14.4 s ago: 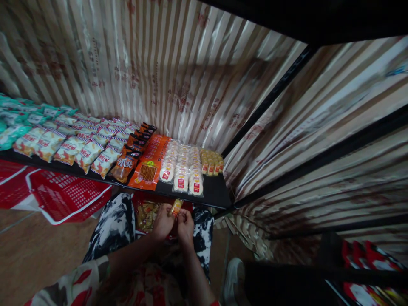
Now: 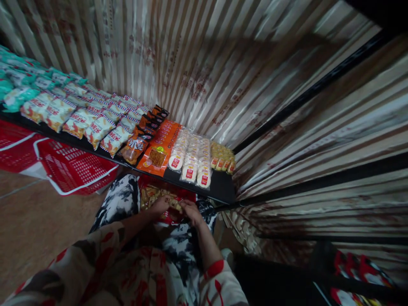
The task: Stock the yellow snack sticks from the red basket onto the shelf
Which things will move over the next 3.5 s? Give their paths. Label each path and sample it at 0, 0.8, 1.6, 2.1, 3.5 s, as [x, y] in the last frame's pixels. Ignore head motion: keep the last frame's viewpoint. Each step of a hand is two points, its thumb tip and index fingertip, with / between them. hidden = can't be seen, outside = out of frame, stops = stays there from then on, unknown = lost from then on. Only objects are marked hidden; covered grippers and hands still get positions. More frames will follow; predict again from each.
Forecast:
yellow snack stick packet: [174, 204] [197, 202] [206, 199] [210, 204] [226, 193]
left hand: [168, 206]/[173, 202] [186, 206]/[190, 201] [201, 191]/[202, 189] [211, 194]/[209, 196] [220, 198]/[219, 197]
right hand: [180, 203]/[179, 204] [203, 196]/[199, 199] [207, 200]/[202, 203] [205, 207]/[205, 207] [229, 193]/[226, 193]

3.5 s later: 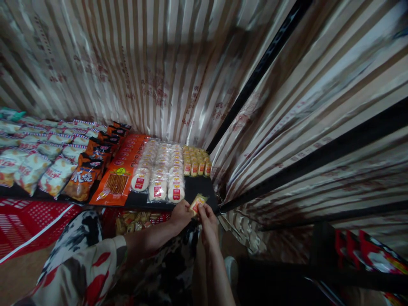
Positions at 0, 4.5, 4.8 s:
yellow snack stick packet: [198, 204] hidden [188, 172]

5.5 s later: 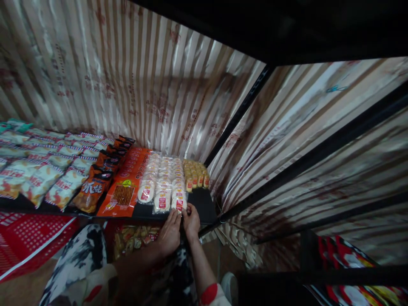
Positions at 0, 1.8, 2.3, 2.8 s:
left hand: [175, 231]/[180, 215] [183, 235]/[182, 220] [183, 278]/[191, 260] [160, 226]/[163, 215]
right hand: [185, 209]/[186, 205] [193, 202]/[194, 198] [192, 200]/[194, 196] [179, 200]/[185, 191]

